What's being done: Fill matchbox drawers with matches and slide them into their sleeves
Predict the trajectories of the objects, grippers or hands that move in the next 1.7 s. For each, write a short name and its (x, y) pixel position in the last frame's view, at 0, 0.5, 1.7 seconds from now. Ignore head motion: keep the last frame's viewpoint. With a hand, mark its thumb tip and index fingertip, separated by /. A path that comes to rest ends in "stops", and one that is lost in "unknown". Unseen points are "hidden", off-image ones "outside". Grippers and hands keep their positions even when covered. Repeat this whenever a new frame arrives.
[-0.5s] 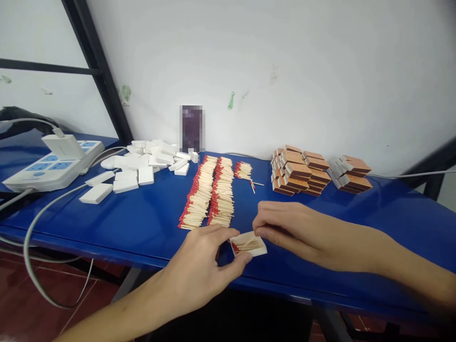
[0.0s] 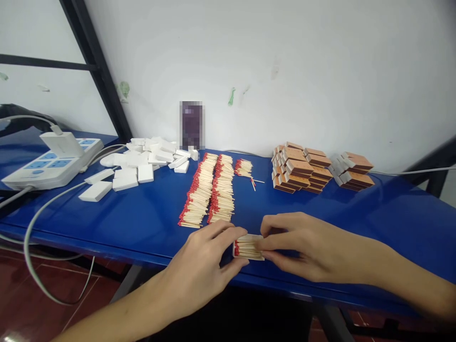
single red-tipped match: (259, 181) (259, 181) (244, 197)
left hand: (243, 258)/(252, 237) (242, 256)/(247, 250) (245, 265)/(251, 249)
right hand: (267, 253)/(265, 261) (267, 205)/(259, 206) (251, 196)/(248, 200)

